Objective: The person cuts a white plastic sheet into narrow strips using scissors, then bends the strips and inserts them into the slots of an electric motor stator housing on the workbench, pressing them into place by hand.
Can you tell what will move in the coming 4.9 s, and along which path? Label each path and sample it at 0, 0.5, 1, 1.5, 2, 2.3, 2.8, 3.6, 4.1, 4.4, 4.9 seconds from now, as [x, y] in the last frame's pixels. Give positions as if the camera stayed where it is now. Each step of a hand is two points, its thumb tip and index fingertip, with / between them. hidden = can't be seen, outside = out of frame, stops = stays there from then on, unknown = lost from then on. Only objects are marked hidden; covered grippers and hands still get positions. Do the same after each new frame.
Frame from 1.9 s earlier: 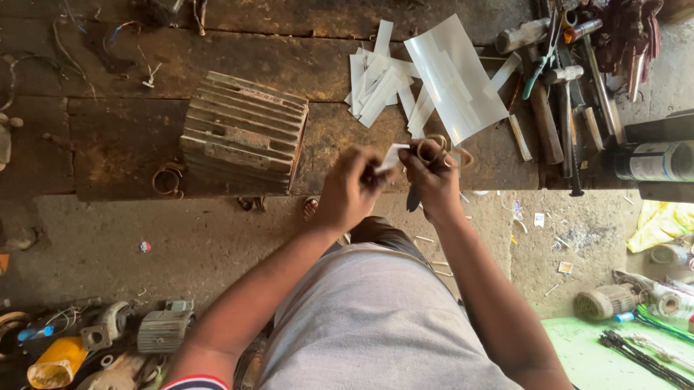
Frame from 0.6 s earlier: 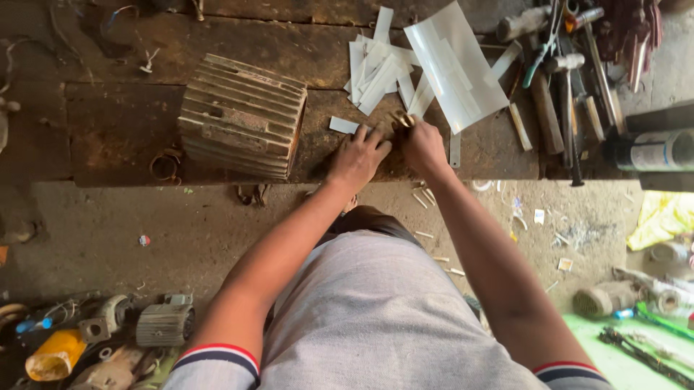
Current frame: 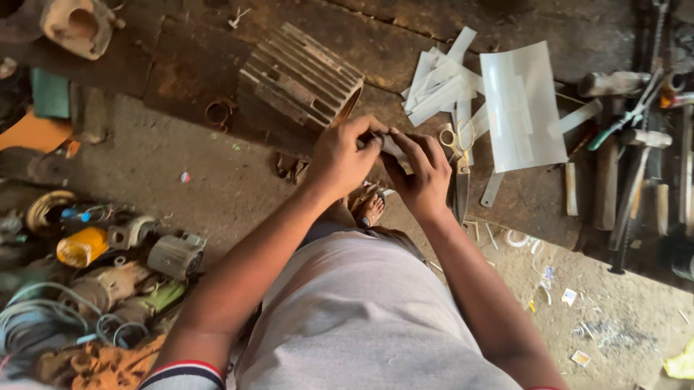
ribbed metal motor stator housing: [300, 87] [300, 87] [300, 87] [300, 87] [309, 85] [307, 83] [314, 96] [322, 99] [314, 95] [295, 72] [338, 48]
narrow white plastic strip: [393, 147] [375, 136] [360, 127] [347, 119] [345, 117] [352, 129] hidden hidden hidden [403, 130] [388, 151]
left hand: [377, 139]/[377, 130] [320, 97]/[306, 60] [320, 96]/[306, 61] [321, 96]/[306, 60] [323, 96]/[308, 60] [326, 102]/[308, 59] [218, 63]/[219, 50] [273, 70]/[276, 63] [214, 61]/[241, 39] [249, 43]/[268, 30] outside
right hand: [387, 156]/[395, 129] [344, 119]/[346, 107] [345, 122]/[344, 109] [343, 122]/[352, 110] [348, 129]/[349, 121] [348, 127]/[347, 118] [366, 155]/[374, 134] [325, 138]/[340, 125] [389, 114]/[404, 99] [370, 168]/[389, 146] [406, 176]/[405, 165]

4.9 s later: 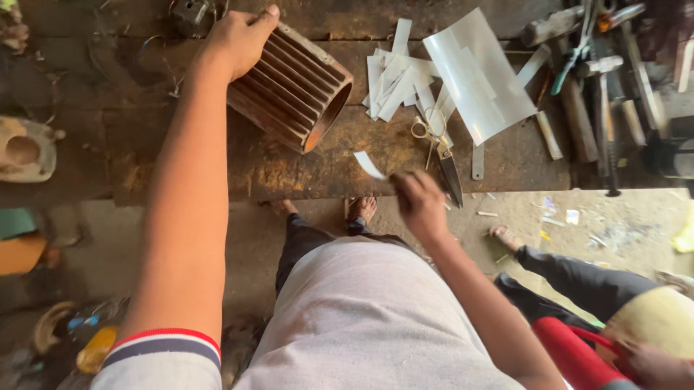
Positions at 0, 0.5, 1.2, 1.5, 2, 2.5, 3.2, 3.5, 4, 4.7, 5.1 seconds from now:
brass-handled scissors: [442, 149] [442, 149] [442, 149] [442, 149] [442, 149] [442, 149] [442, 149] [442, 149] [442, 149] [425, 174] [430, 151]
narrow white plastic strip: [372, 167] [391, 190] [372, 210] [362, 219] [356, 233] [345, 198] [375, 202] [369, 214] [398, 165] [364, 144] [354, 151]
left hand: [275, 7]/[262, 36] [391, 193]/[393, 180] [378, 195]/[373, 182] [365, 200]/[363, 193] [356, 213]/[354, 203] [342, 209]/[329, 181] [371, 202]/[371, 192] [377, 195]/[374, 187] [405, 154]/[401, 152] [375, 177]/[387, 159] [383, 161]/[402, 152]
right hand: [397, 184]/[392, 175] [405, 188]/[406, 179] [383, 189]/[386, 183] [378, 205]/[379, 194] [368, 211]/[370, 203] [382, 199]/[386, 186] [381, 200]/[387, 201] [387, 197]/[390, 192] [408, 166]/[414, 156] [404, 166]/[405, 150] [409, 146]/[412, 145]

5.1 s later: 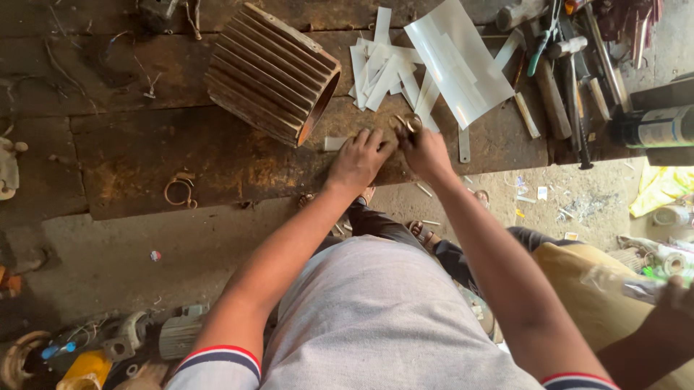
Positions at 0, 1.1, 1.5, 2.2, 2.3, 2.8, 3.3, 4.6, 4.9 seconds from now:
brass-handled scissors: [419, 138] [417, 159] [415, 159] [415, 139] stops
narrow white plastic strip: [345, 143] [352, 132] [351, 132] [356, 154] [344, 158] [318, 122] [322, 122] [320, 132] [372, 118]
left hand: [375, 150]/[393, 141] [373, 168]/[378, 151] [373, 164]/[375, 154] [346, 151]/[346, 141] [326, 157]/[327, 149] [278, 179]/[272, 172] [228, 125]/[221, 126] [211, 58]/[204, 60] [199, 60]/[196, 67]
right hand: [399, 134]/[401, 133] [393, 146]/[397, 129] [395, 145]/[393, 135] [354, 166]/[356, 139] [345, 168]/[344, 143] [313, 121]/[316, 110] [320, 129]/[322, 120] [334, 139]/[326, 118] [359, 143]/[359, 126]

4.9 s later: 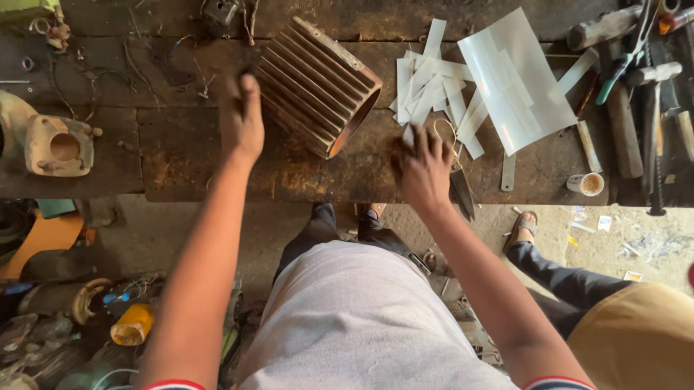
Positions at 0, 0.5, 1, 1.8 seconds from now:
narrow white plastic strip: [409, 135] [368, 212] [382, 219] [369, 214]
left hand: [244, 73]/[244, 76] [373, 202]/[370, 182] [376, 210]/[378, 201] [364, 219]/[369, 202]
right hand: [393, 159]/[395, 142] [386, 198]/[385, 187] [395, 225]/[396, 213] [386, 223]/[384, 213]

